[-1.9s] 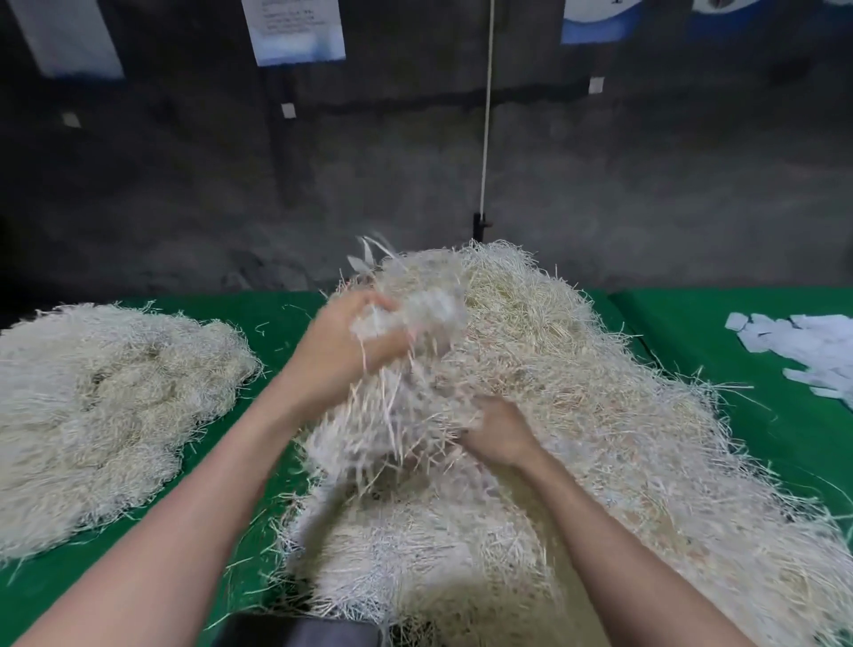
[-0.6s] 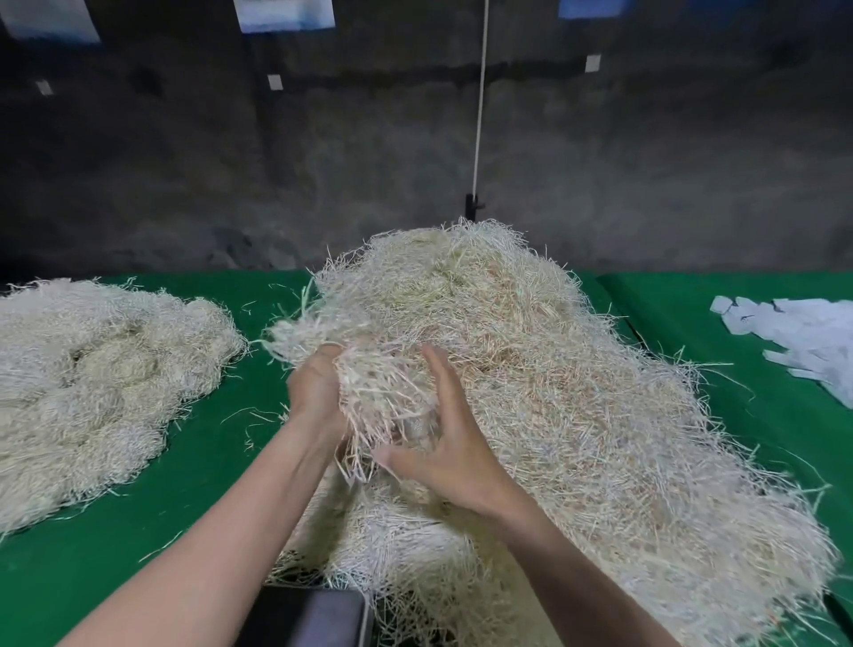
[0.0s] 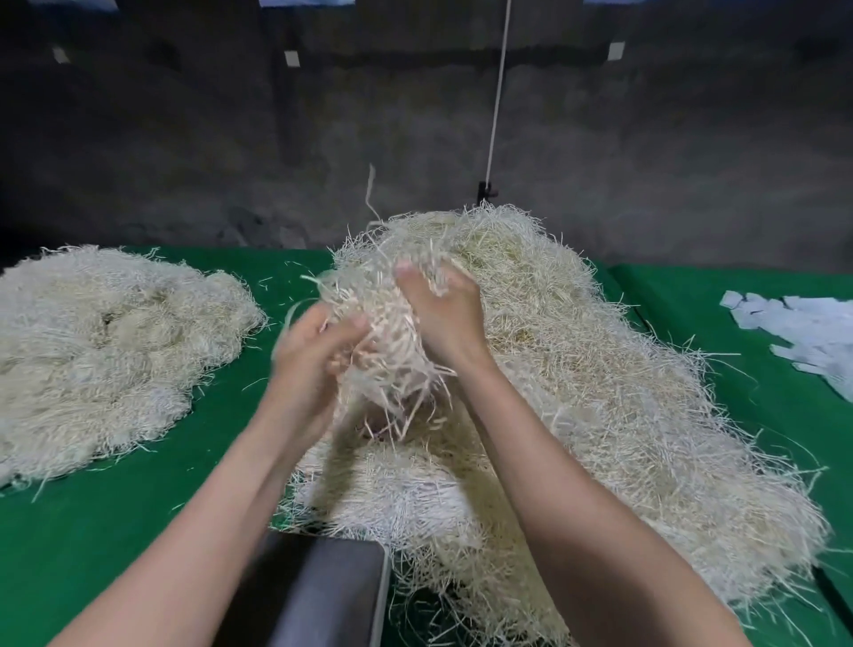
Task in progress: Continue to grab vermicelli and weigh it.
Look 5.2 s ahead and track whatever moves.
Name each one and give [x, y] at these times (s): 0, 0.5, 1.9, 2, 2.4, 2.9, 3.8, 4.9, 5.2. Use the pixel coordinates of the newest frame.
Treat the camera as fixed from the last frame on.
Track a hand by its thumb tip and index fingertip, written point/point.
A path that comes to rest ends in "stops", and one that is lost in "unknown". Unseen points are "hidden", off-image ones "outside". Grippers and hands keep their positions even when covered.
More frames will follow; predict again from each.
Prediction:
bundle of pale vermicelli: [384, 334] [277, 352] [254, 612] [242, 617] [233, 626] [183, 644] [183, 644] [163, 493] [208, 518]
left hand: [383, 324]/[363, 286] [295, 336]/[243, 340] [211, 552]/[178, 580] [213, 554]/[205, 536] [212, 584]/[226, 551] [169, 564]/[192, 562] [162, 560]/[190, 521] [227, 443]/[273, 427] [280, 446]/[294, 449]
right hand: [397, 265]/[423, 250] [400, 457]/[409, 400] [325, 568]/[367, 550] [318, 569]/[351, 552] [293, 578]/[344, 524] [322, 566]/[317, 512] [243, 622]/[314, 498] [154, 482]/[188, 418] [236, 460]/[204, 453]

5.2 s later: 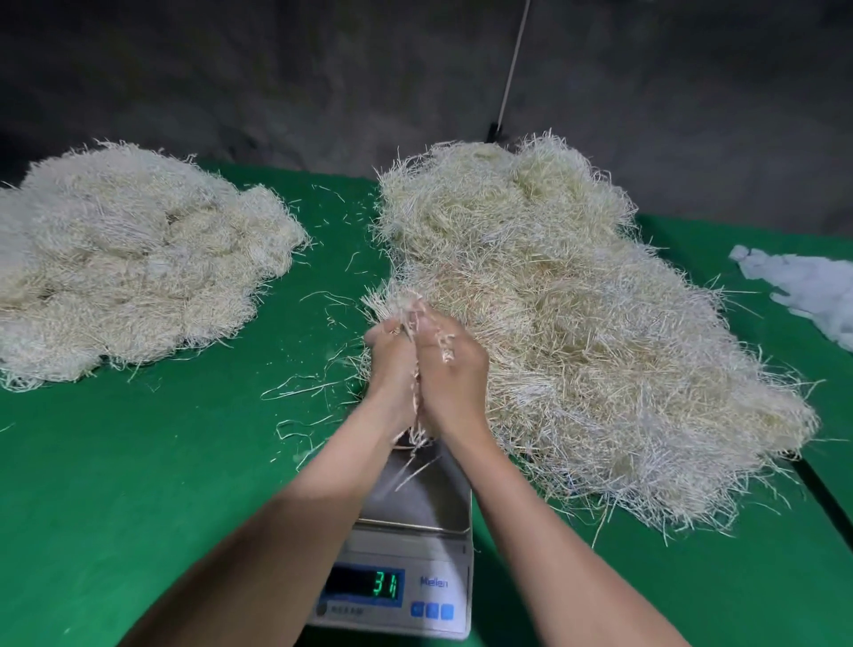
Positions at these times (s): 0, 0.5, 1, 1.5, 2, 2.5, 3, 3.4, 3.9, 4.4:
bundle of pale vermicelli: [413, 354] [448, 334] [445, 370] [439, 369] [455, 340] [458, 368] [443, 371] [477, 360] [464, 336] [455, 357]
left hand: [425, 320]/[425, 327] [395, 307]/[459, 323] [434, 326]/[449, 336] [395, 311]/[410, 345] [443, 296]/[450, 307] [426, 319]/[441, 351] [420, 290]/[446, 287] [406, 276]/[385, 236] [449, 273]/[467, 297] [439, 290]/[444, 299]
right hand: [412, 319]/[400, 307] [478, 290]/[474, 290] [456, 312]/[442, 353] [457, 323]/[461, 311] [455, 331]/[445, 343] [474, 324]/[464, 348] [412, 347]/[412, 292] [475, 312]/[478, 300] [475, 282]/[461, 306] [477, 293]/[473, 286]

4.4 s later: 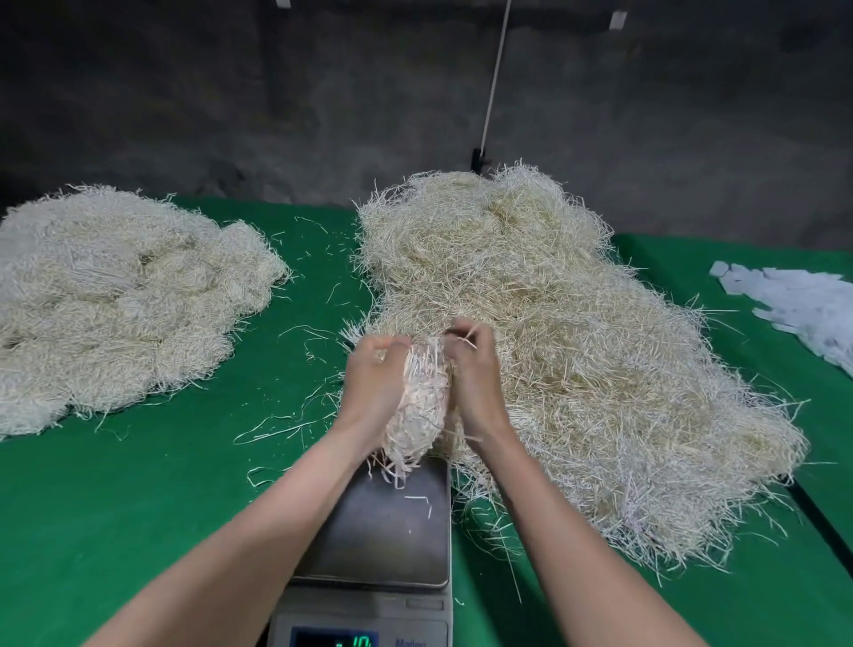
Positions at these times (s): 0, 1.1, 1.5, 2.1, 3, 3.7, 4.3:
bundle of pale vermicelli: [417, 403] [423, 416] [402, 385] [450, 390] [424, 421] [439, 402] [400, 408]
left hand: [404, 330]/[411, 338] [400, 364]/[418, 391] [369, 350]/[380, 376] [415, 331]/[415, 340] [420, 367]/[440, 393] [424, 366]/[410, 363] [387, 350]/[387, 375]
right hand: [442, 333]/[439, 324] [439, 351]/[429, 388] [350, 466]/[330, 436] [470, 316]/[468, 345] [434, 360]/[421, 405] [477, 356]/[461, 354] [408, 365]/[391, 390]

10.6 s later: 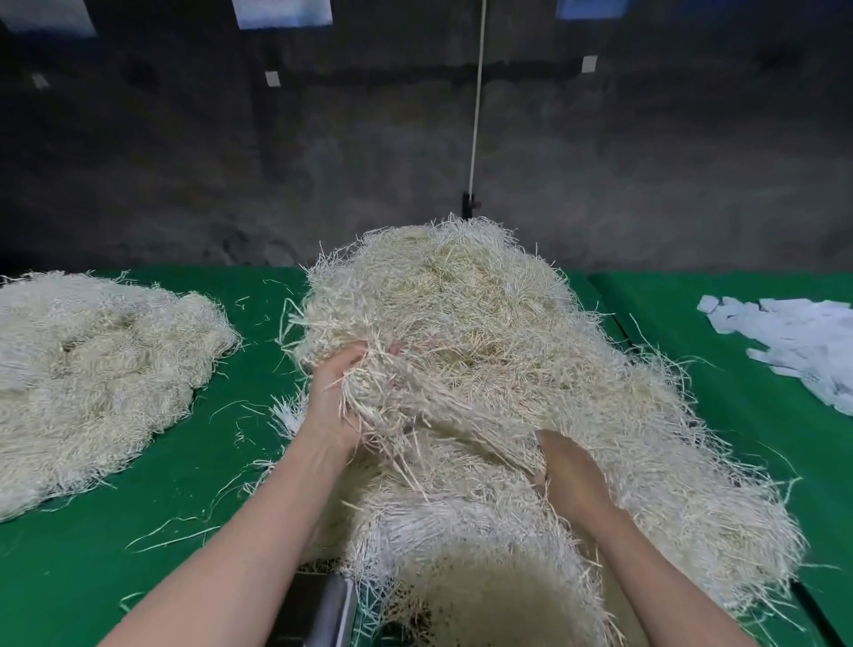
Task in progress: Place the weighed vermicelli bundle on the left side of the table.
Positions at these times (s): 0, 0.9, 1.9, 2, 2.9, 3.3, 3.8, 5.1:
bundle of pale vermicelli: [380, 387] [345, 306] [361, 291] [382, 322] [349, 333] [318, 312] [337, 362] [190, 492]
left hand: [375, 350]/[376, 345] [366, 292]/[357, 298] [389, 286]/[398, 274] [396, 367]/[412, 312] [346, 318]/[369, 316] [337, 282]/[360, 287] [355, 354]/[373, 351] [201, 473]/[213, 422]
right hand: [535, 469]/[532, 428] [462, 480]/[466, 491] [404, 426]/[395, 379] [422, 415]/[415, 409] [518, 462]/[519, 459] [500, 439]/[502, 427] [470, 430]/[466, 440] [240, 419]/[281, 372]

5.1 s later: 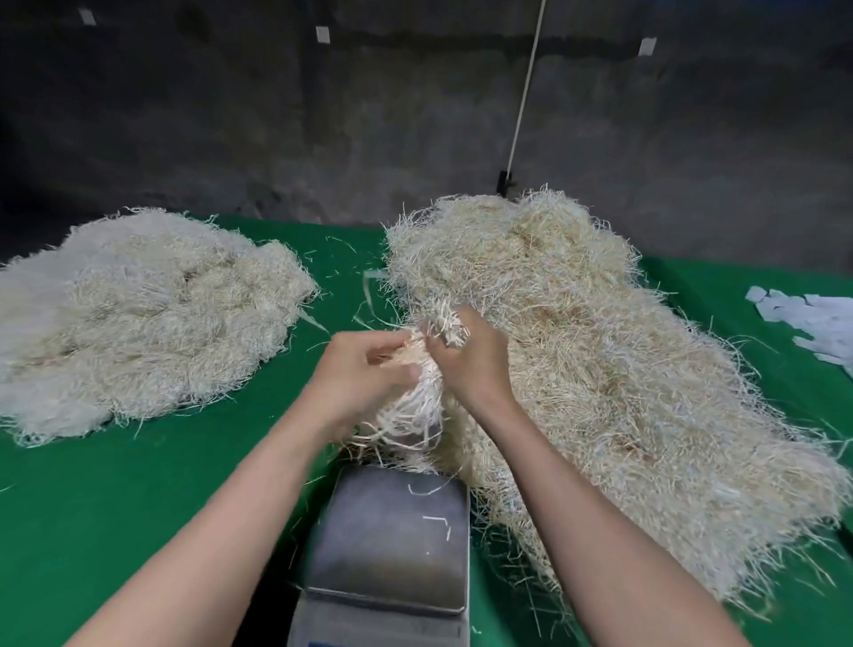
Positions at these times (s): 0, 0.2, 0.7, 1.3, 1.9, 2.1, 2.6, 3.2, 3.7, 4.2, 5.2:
bundle of pale vermicelli: [413, 380] [390, 380] [365, 409] [406, 498] [393, 522] [388, 529] [383, 533] [383, 533] [383, 533] [396, 538] [421, 449]
left hand: [422, 366]/[417, 332] [385, 359]/[391, 334] [341, 348]/[381, 361] [385, 483]/[375, 414] [344, 530]/[373, 493] [353, 542]/[371, 492] [341, 493]/[354, 466] [351, 488]/[360, 475] [347, 487]/[358, 475] [371, 520]/[378, 505] [418, 394]/[422, 386]
right hand: [426, 334]/[451, 302] [411, 327]/[418, 300] [354, 348]/[369, 337] [448, 466]/[496, 466] [412, 481]/[447, 458] [409, 487]/[442, 459] [430, 476]/[456, 433] [449, 475]/[450, 440] [448, 473]/[447, 440] [370, 532]/[400, 468] [398, 379]/[427, 341]

